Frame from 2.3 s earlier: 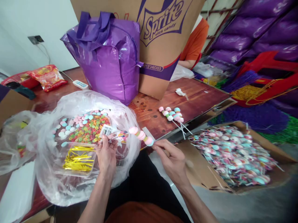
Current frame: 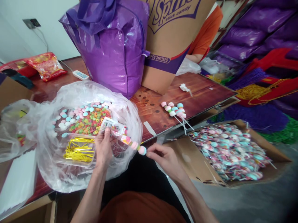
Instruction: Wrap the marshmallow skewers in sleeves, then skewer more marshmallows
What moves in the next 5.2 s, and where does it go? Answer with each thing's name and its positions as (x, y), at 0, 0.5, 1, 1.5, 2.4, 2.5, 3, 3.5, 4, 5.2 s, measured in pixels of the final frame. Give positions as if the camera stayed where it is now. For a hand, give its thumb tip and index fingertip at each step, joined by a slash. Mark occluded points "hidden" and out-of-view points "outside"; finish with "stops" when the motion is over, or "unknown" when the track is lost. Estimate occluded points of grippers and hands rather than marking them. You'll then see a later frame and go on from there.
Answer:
marshmallow skewer: (135, 146) (132, 141) (127, 139) (119, 137) (93, 136) (85, 139) (26, 166) (38, 156) (68, 140) (106, 134)
printed clear plastic sleeve: (115, 133) (118, 132) (118, 133) (115, 134) (92, 135) (83, 138) (24, 165) (37, 155) (68, 139) (106, 133)
gold twist tie: hidden hidden hidden hidden hidden hidden hidden hidden (75, 154) (103, 147)
left hand: (109, 127)/(111, 130) (113, 127)/(114, 129) (121, 132)/(123, 133) (116, 131)/(119, 131) (106, 141)/(113, 142) (97, 145)/(105, 144) (45, 169)/(51, 175) (46, 165)/(52, 170) (71, 153)/(69, 154) (101, 147)/(105, 148)
right hand: (147, 152)/(148, 156) (145, 148)/(144, 154) (142, 148)/(137, 153) (133, 147)/(132, 154) (111, 152)/(115, 161) (103, 154)/(104, 156) (81, 154)/(81, 157) (88, 146)/(82, 149) (83, 152)/(83, 154) (104, 146)/(109, 150)

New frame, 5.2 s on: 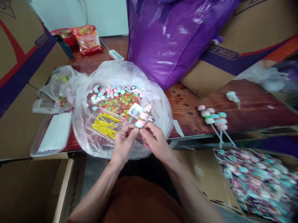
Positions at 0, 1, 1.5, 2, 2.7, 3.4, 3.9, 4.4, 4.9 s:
marshmallow skewer: (144, 117) (192, 160) (236, 160) hidden hidden hidden hidden hidden hidden
printed clear plastic sleeve: (144, 116) (191, 161) (236, 158) hidden hidden hidden hidden hidden hidden
marshmallow skewer: (215, 117) (215, 117) (215, 117) (215, 117) (215, 117) (215, 117) (215, 117) (216, 116) (184, 125)
printed clear plastic sleeve: hidden hidden hidden (143, 113) (157, 117) (166, 120) (166, 119) (159, 116) (153, 114)
left hand: (140, 128)/(139, 130) (186, 130)/(182, 142) (243, 181)/(239, 180) (147, 118)/(145, 117) (162, 131)/(157, 132) (178, 128)/(165, 126) (176, 123)/(164, 125) (161, 115)/(155, 117) (152, 111)/(145, 114)
right hand: (139, 128)/(143, 133) (213, 148)/(209, 155) (236, 186)/(225, 187) (254, 165)/(252, 168) (171, 126)/(169, 131) (193, 134)/(191, 148) (197, 130)/(194, 143) (231, 130)/(228, 131) (216, 144)/(211, 145)

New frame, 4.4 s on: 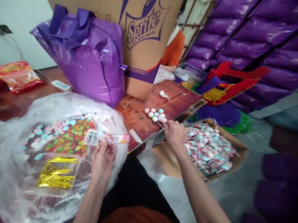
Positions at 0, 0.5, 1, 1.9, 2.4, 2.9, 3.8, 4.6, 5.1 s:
marshmallow skewer: (157, 115) (132, 137) (126, 147) (116, 153) (115, 154) (113, 155) (106, 157) (106, 157) (107, 153)
printed clear plastic sleeve: (107, 139) (101, 139) (98, 143) (93, 147) (93, 148) (94, 148) (96, 150) stops
left hand: (108, 137)/(105, 140) (96, 138)/(96, 141) (87, 143)/(90, 146) (87, 146)/(90, 149) (88, 146)/(91, 147) (86, 146)/(91, 148) (94, 147)/(101, 148) (96, 148)/(101, 148) (100, 147)/(104, 148)
right hand: (166, 123)/(166, 125) (151, 145)/(149, 148) (147, 154)/(143, 156) (134, 160)/(132, 164) (131, 161)/(131, 167) (129, 162)/(130, 170) (119, 166)/(120, 174) (120, 169)/(116, 172) (120, 165)/(117, 168)

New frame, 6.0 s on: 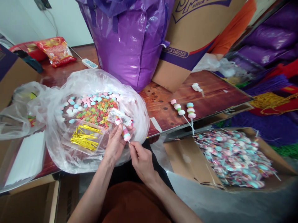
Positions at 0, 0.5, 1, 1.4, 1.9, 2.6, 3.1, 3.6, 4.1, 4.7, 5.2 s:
marshmallow skewer: (124, 130) (118, 125) (109, 123) (66, 136) (51, 139) (74, 128) (100, 123) (107, 124) (125, 121) (129, 117) (176, 135)
printed clear plastic sleeve: (120, 124) (117, 123) (108, 122) (65, 135) (51, 138) (74, 127) (100, 122) (107, 122) (125, 120) (130, 116) (175, 137)
gold twist tie: hidden hidden hidden hidden hidden (79, 143) (97, 138) (107, 139) (121, 133) hidden hidden
left hand: (124, 125)/(126, 127) (123, 126)/(125, 128) (121, 131)/(125, 130) (74, 144)/(79, 146) (56, 149)/(57, 155) (74, 139)/(78, 142) (98, 138)/(96, 137) (108, 138)/(108, 141) (123, 133)/(123, 134) (130, 130)/(130, 130) (175, 148)/(173, 147)
right hand: (132, 145)/(127, 147) (130, 144)/(130, 152) (119, 138)/(120, 140) (87, 146)/(91, 156) (92, 135)/(89, 137) (86, 143)/(86, 146) (98, 136)/(102, 138) (110, 136)/(114, 140) (124, 132)/(126, 137) (129, 136)/(127, 137) (188, 147)/(181, 151)

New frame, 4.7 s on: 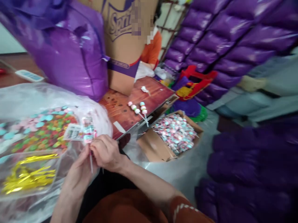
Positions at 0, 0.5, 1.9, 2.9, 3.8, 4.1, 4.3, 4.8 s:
marshmallow skewer: (88, 130) (130, 134) hidden hidden hidden hidden hidden hidden
printed clear plastic sleeve: (88, 129) (130, 136) hidden hidden hidden hidden hidden hidden
marshmallow skewer: (134, 108) (134, 108) (134, 108) (134, 108) (109, 132) (109, 136) (108, 139) (109, 143)
printed clear plastic sleeve: hidden hidden (89, 134) (94, 133) (83, 133) (81, 136) stops
left hand: (91, 143)/(91, 143) (133, 145)/(132, 144) unknown
right hand: (91, 149)/(89, 151) (138, 141)/(135, 146) (107, 134)/(107, 136) (120, 127)/(121, 137) (123, 137)/(120, 140) (124, 138)/(120, 141) (123, 141)/(120, 143) (123, 144)/(120, 147)

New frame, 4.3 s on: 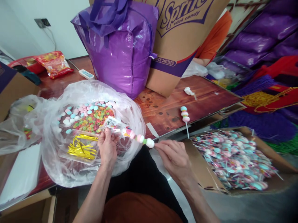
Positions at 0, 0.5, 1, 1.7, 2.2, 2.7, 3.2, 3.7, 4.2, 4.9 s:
marshmallow skewer: (141, 139) (140, 143) (139, 140) (132, 140) (129, 135) (120, 135) (90, 138) (24, 161) (39, 151) (77, 137)
printed clear plastic sleeve: (116, 131) (118, 131) (119, 129) (121, 132) (124, 132) (119, 133) (92, 136) (29, 157) (44, 148) (81, 135)
left hand: (109, 127)/(110, 131) (109, 128)/(110, 132) (117, 129)/(118, 131) (123, 130)/(122, 130) (129, 133)/(129, 132) (124, 136)/(126, 136) (106, 145)/(113, 141) (45, 165)/(50, 173) (53, 159)/(55, 164) (79, 152)/(79, 152)
right hand: (159, 146)/(154, 147) (157, 149)/(153, 151) (154, 149)/(151, 151) (147, 149)/(143, 152) (141, 146)/(138, 150) (133, 149)/(133, 158) (109, 146)/(112, 153) (84, 148)/(83, 149) (85, 144)/(81, 144) (81, 149)/(86, 153)

